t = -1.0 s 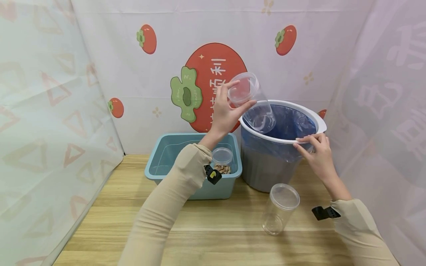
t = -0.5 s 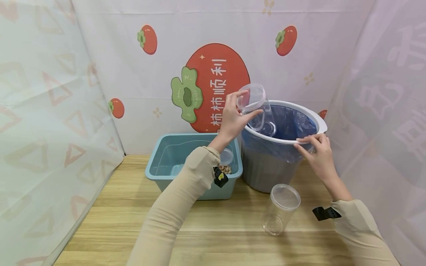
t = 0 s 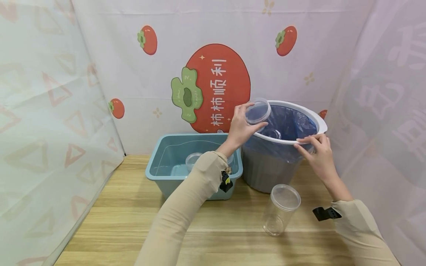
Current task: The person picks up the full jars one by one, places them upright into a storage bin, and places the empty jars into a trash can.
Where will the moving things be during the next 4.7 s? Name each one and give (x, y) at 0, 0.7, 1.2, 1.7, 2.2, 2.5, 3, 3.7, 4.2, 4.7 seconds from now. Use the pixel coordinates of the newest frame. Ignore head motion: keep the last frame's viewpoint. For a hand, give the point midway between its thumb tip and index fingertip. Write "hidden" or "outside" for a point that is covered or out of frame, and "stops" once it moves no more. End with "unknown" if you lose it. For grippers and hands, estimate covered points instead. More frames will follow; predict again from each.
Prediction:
left hand: (262, 113) (259, 126) (258, 137) (264, 156) (272, 176) (276, 185) (283, 197) (287, 203) stops

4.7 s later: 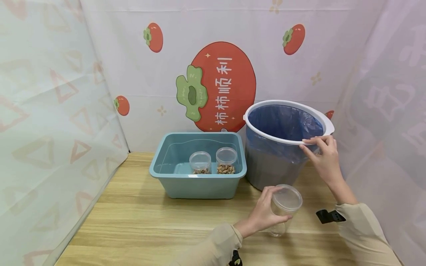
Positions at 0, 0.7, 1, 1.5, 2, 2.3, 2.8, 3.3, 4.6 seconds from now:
empty clear plastic jar with lid: (283, 211) (276, 202) (272, 196) (265, 187) (254, 171) (248, 160) (241, 141) (238, 121) (263, 103)
left hand: (289, 204) (279, 195) (274, 189) (265, 179) (250, 162) (244, 150) (233, 130) (222, 107) (256, 92)

